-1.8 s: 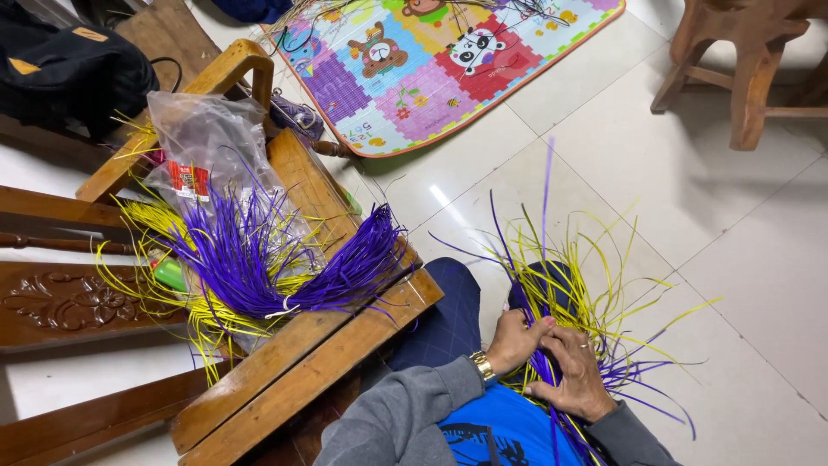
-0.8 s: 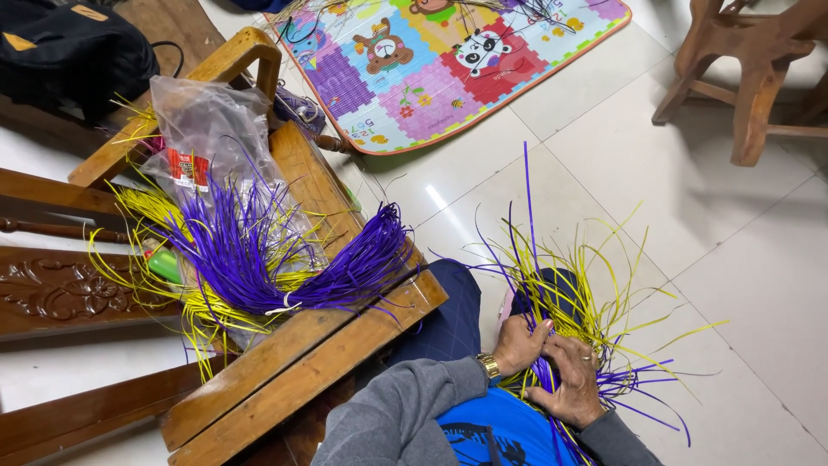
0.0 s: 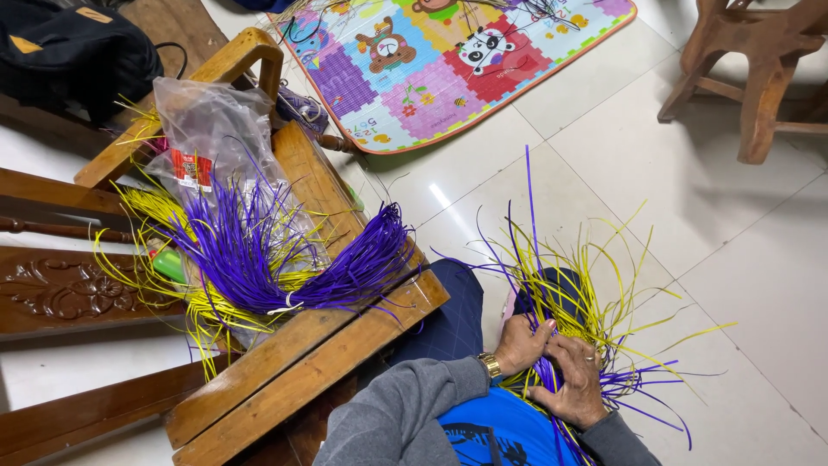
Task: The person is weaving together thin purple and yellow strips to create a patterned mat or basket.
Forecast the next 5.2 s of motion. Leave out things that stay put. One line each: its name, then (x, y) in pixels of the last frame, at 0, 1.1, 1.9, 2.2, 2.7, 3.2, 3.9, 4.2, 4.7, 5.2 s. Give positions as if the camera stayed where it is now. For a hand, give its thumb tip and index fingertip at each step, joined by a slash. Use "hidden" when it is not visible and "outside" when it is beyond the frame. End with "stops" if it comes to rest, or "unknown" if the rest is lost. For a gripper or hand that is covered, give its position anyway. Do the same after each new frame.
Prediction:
left hand: (549, 325)/(541, 340) (549, 326)/(542, 340) (550, 325)/(543, 340) (550, 325)/(541, 342) (550, 326)/(543, 341) (550, 326)/(541, 341) (549, 329)/(545, 339) (542, 330)/(535, 344) (544, 326)/(542, 327) (537, 324)/(537, 324)
right hand: (527, 394)/(542, 350) (527, 393)/(542, 351) (528, 394)/(543, 351) (527, 394)/(543, 350) (529, 394)/(544, 351) (528, 394)/(543, 351) (527, 391)/(544, 349) (530, 394)/(540, 349) (638, 436)/(631, 411) (685, 370)/(704, 320)

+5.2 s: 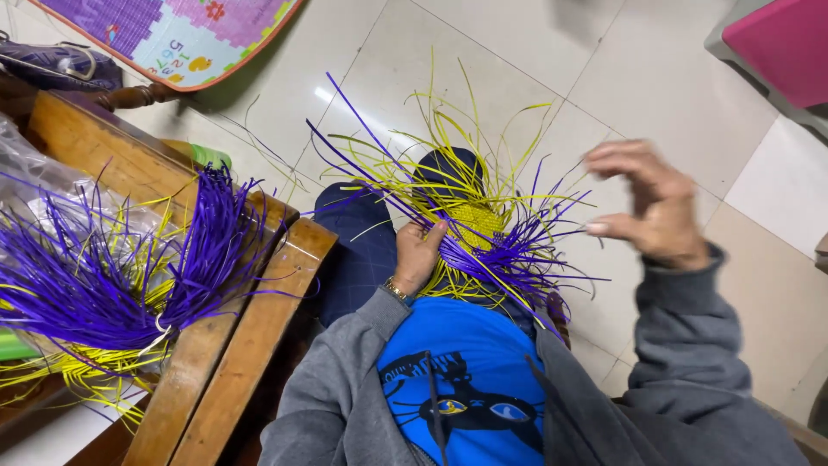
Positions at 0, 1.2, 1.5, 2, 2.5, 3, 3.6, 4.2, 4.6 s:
purple and yellow woven piece: (471, 233) (460, 236) (462, 232) (468, 233) (458, 232) (459, 228) (454, 224) (466, 213) (452, 211)
left hand: (441, 228)/(441, 227) (438, 231)/(444, 244) (437, 221)/(442, 240) (436, 223)/(434, 231) (433, 218)/(432, 222) (424, 217)/(426, 224) (420, 214)/(420, 204) (437, 215)/(442, 209) (426, 215)/(434, 211)
right hand: (575, 233)/(582, 172) (410, 221)/(398, 220) (436, 275)/(443, 244) (441, 283)/(436, 262) (438, 283)/(434, 268) (448, 290)/(448, 271) (563, 270)/(549, 243) (302, 221)/(286, 211) (193, 202)/(200, 206)

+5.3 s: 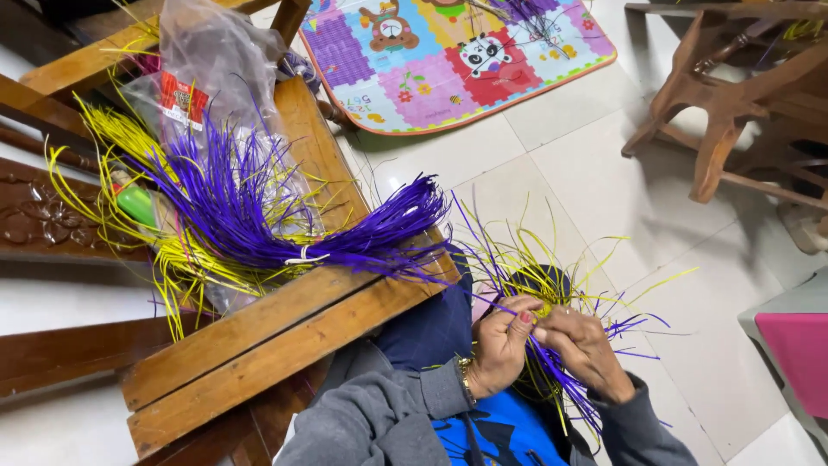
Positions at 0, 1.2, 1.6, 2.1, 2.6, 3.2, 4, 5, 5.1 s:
single purple strip: (498, 303) (561, 363) (569, 365) (627, 363) (582, 333) (590, 281) (612, 273) (586, 330) (573, 330)
left hand: (531, 314)/(540, 313) (554, 376)/(550, 379) (549, 372)/(556, 379) (534, 344)/(543, 349) (587, 319)/(583, 314) (570, 317)/(570, 314) (583, 310)/(586, 309) (525, 313)/(526, 314) (514, 316)/(517, 315)
right hand: (541, 331)/(542, 336) (581, 353)/(580, 339) (592, 356)/(590, 355) (723, 390)/(717, 393) (616, 344)/(613, 340) (576, 333)/(573, 333) (571, 331)/(570, 328) (663, 332)/(681, 331) (570, 325)/(574, 318)

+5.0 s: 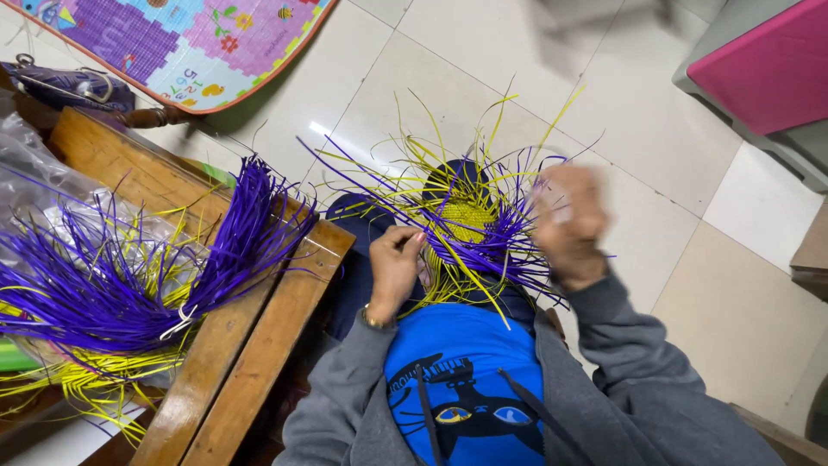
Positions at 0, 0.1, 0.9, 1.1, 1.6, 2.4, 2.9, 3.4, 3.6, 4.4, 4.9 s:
single purple strip: (476, 223) (475, 222) (446, 212) (470, 217) (464, 217) (469, 223) (492, 200) (505, 187) hidden hidden hidden
left hand: (423, 237)/(425, 237) (425, 238)/(426, 235) (426, 241)/(427, 238) (422, 241)/(429, 239) (415, 232)/(416, 236) (431, 227)/(432, 228) (436, 229)/(442, 236) (429, 227)/(435, 238) (429, 229)/(433, 238) (428, 228)/(428, 228) (433, 222)/(434, 230)
right hand: (536, 184)/(551, 173) (461, 226)/(460, 218) (433, 233)/(431, 228) (446, 234)/(446, 231) (436, 248)/(442, 237) (461, 252)/(453, 256) (433, 218)/(423, 213) (450, 214)/(452, 220) (452, 242)/(452, 248) (433, 246)/(422, 236) (464, 224)/(459, 229)

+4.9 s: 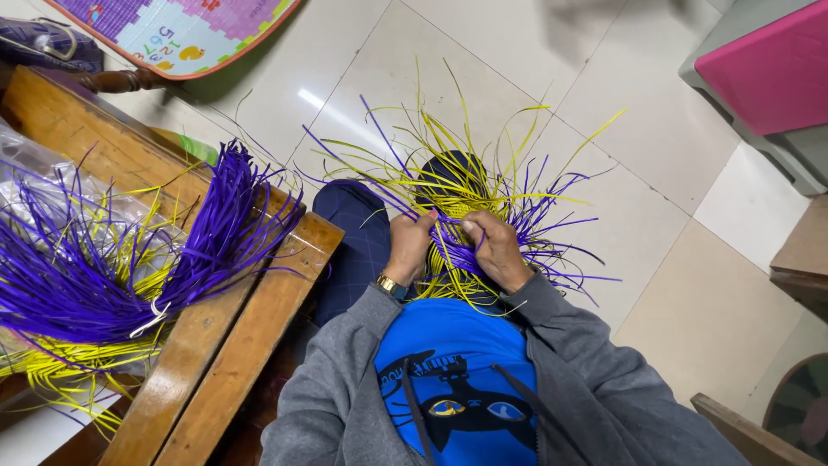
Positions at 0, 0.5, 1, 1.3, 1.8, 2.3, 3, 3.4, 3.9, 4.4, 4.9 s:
purple and yellow woven piece: (461, 225) (483, 234) (471, 231) (472, 233) (471, 232) (472, 231) (467, 232) stops
left hand: (434, 215)/(434, 223) (458, 220)/(448, 239) (447, 209)/(445, 214) (446, 210)/(440, 201) (443, 210)/(455, 207) (437, 218)/(446, 210) (440, 224)/(434, 231) (442, 221)/(444, 226) (450, 226)/(451, 226) stops
right hand: (467, 221)/(462, 225) (662, 192)/(701, 170) (466, 224)/(461, 220) (468, 225)/(469, 227) (468, 222)/(470, 226) (466, 222)/(470, 227) (466, 221)/(470, 226) (467, 224)/(471, 233) stops

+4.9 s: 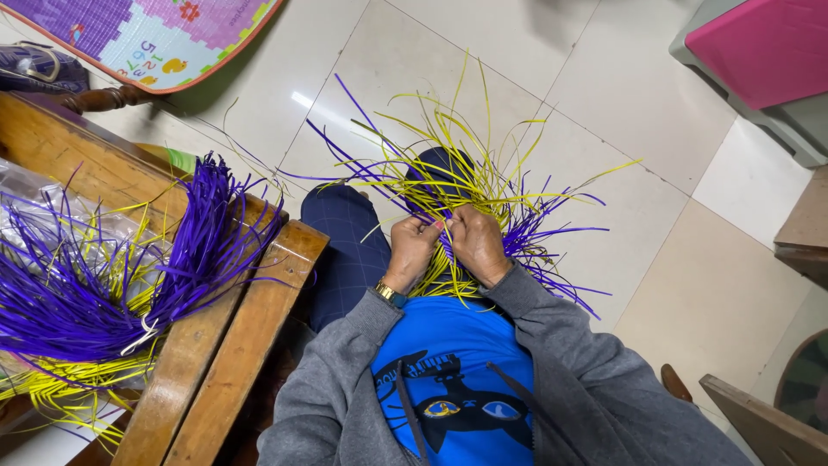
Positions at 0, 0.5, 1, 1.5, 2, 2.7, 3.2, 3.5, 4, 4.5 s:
right hand: (454, 222)/(456, 229) (450, 224)/(436, 210) (449, 228)/(447, 217) (452, 200)/(444, 192) (452, 233)/(447, 222) (457, 225)/(449, 219) (453, 228)/(425, 213) (443, 222)/(429, 211) (444, 243)/(436, 237) (437, 230)/(426, 221)

